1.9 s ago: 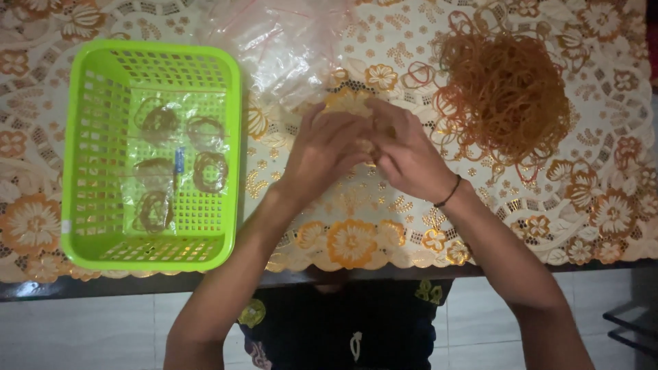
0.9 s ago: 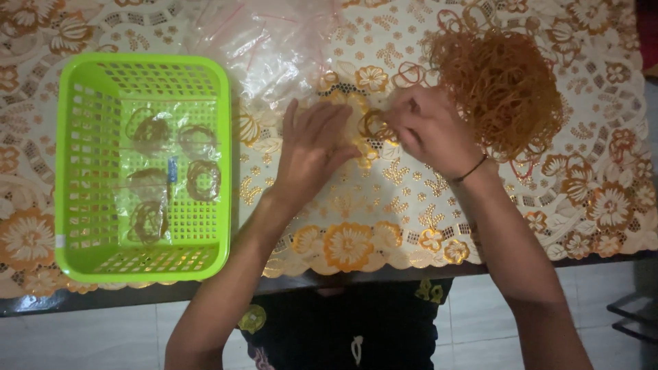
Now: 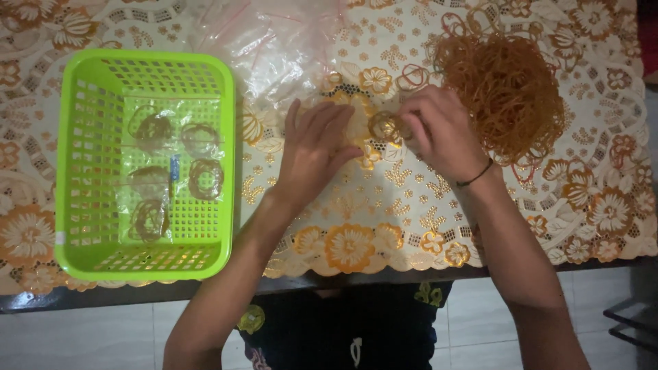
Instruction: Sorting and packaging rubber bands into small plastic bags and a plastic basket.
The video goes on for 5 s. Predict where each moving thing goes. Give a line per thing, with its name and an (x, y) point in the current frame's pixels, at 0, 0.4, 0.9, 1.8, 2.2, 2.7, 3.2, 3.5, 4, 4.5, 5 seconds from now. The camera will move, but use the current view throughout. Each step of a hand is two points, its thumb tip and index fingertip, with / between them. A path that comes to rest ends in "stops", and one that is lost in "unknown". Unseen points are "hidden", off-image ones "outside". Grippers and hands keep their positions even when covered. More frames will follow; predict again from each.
right hand: (405, 117)/(404, 117) (406, 114)/(405, 115) (398, 111)/(397, 112) (374, 173)/(377, 159) (374, 161)/(381, 163) (376, 140)/(381, 140) (394, 127)/(399, 124) (383, 134)/(382, 131) (354, 140)/(357, 137) (358, 137)/(352, 125) (361, 134)/(357, 141)

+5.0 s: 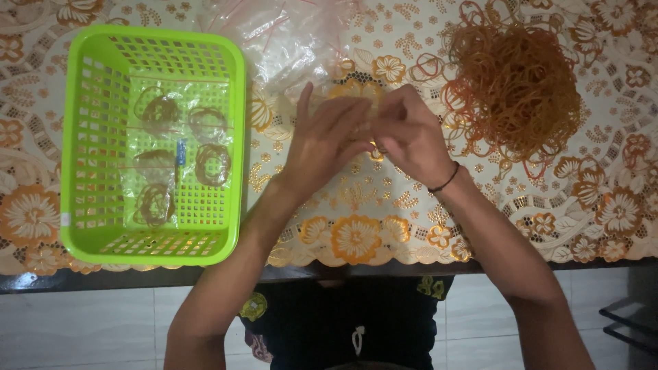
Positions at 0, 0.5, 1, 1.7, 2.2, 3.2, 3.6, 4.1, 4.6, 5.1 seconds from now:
right hand: (374, 124)/(369, 131) (375, 130)/(363, 132) (381, 126)/(371, 126) (422, 119)/(417, 118) (422, 119)/(419, 117) (398, 133)/(394, 134) (367, 132)/(368, 127) (374, 131)/(362, 131) (393, 127)/(370, 125) (412, 120)/(414, 117)

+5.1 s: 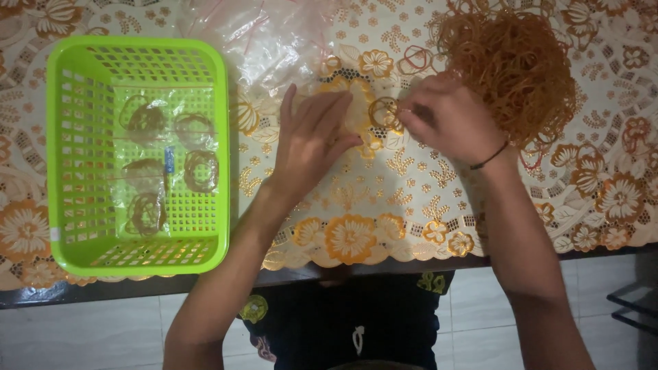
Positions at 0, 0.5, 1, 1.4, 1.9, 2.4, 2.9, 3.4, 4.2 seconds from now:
right hand: (399, 116)/(402, 112) (404, 122)/(403, 122) (374, 135)/(372, 133) (376, 148)/(370, 141) (377, 143)/(377, 139) (381, 129)/(380, 121) (362, 125)/(356, 127) (380, 122)/(365, 115) (402, 98)/(399, 103)

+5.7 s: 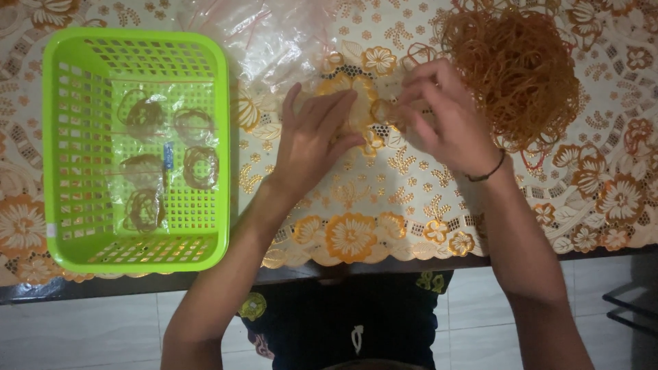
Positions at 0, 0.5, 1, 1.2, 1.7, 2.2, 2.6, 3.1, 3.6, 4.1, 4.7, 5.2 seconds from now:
small bunch of brown rubber bands: (385, 112) hidden hidden hidden hidden (384, 112) (384, 112) (384, 110) hidden hidden hidden (364, 115)
right hand: (407, 109)/(405, 98) (365, 115)/(363, 114) (364, 113)/(361, 108) (376, 115)/(362, 117) (378, 122)/(362, 128) (424, 95)/(399, 85) (391, 123)/(395, 111) (395, 118)/(401, 113) (388, 127)/(387, 121) (367, 123)/(368, 119) (366, 117)/(358, 113) (361, 131)/(352, 133)

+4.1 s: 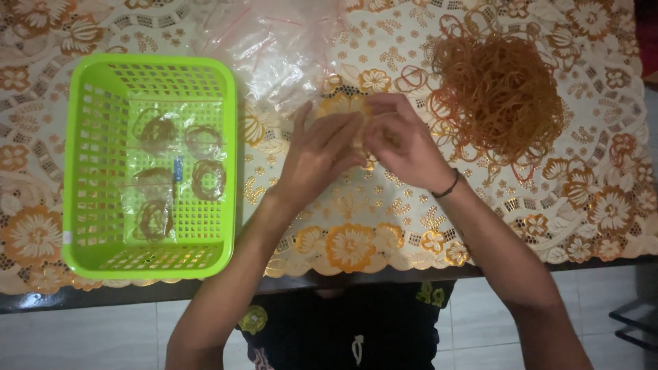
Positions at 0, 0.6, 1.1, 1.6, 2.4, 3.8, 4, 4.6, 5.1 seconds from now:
small bunch of brown rubber bands: hidden hidden (361, 129) (361, 129) (359, 134) (368, 134) (360, 136) (375, 141) (373, 140)
left hand: (370, 162)/(361, 117) (366, 155)/(357, 114) (362, 152)/(355, 110) (364, 153)/(355, 111) (363, 154)/(355, 112) (348, 134)/(350, 129) (346, 124)/(346, 118) (349, 111)/(350, 111) (343, 107)/(348, 110)
right hand: (365, 137)/(365, 134) (363, 131)/(356, 128) (360, 144)/(351, 146) (365, 146)/(354, 148) (366, 141)/(347, 138) (380, 116)/(384, 86) (357, 133)/(359, 115) (382, 109)/(380, 104) (387, 103)/(385, 101)

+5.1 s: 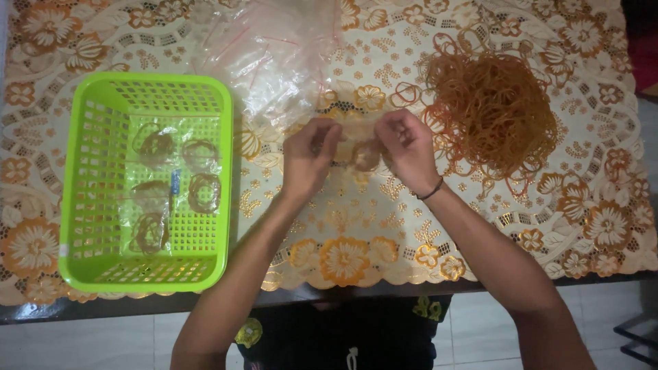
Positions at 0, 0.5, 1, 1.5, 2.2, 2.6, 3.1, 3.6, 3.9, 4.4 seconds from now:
small clear zip bag: (358, 146) (358, 148) (358, 151) (356, 158) (356, 163) (354, 159) (359, 154) (357, 153) (358, 147) (185, 195)
small bunch of brown rubber bands: (365, 156) (364, 158) (360, 163) (357, 168) (357, 173) (357, 168) (361, 162) (358, 157) (358, 154) (194, 209)
left hand: (335, 124)/(341, 127) (341, 130)/(344, 130) (345, 133)/(345, 133) (351, 137)/(351, 137) (355, 139)/(355, 138) (342, 132)/(345, 136) (347, 137)/(345, 133) (352, 141)/(355, 135) (352, 140)/(358, 136) (168, 208)/(169, 199)
right hand: (379, 120)/(377, 118) (381, 125)/(378, 122) (373, 133)/(373, 129) (365, 140)/(365, 132) (363, 141)/(363, 138) (364, 137)/(365, 135) (373, 130)/(369, 129) (360, 141)/(360, 131) (381, 123)/(376, 112) (385, 119)/(373, 121)

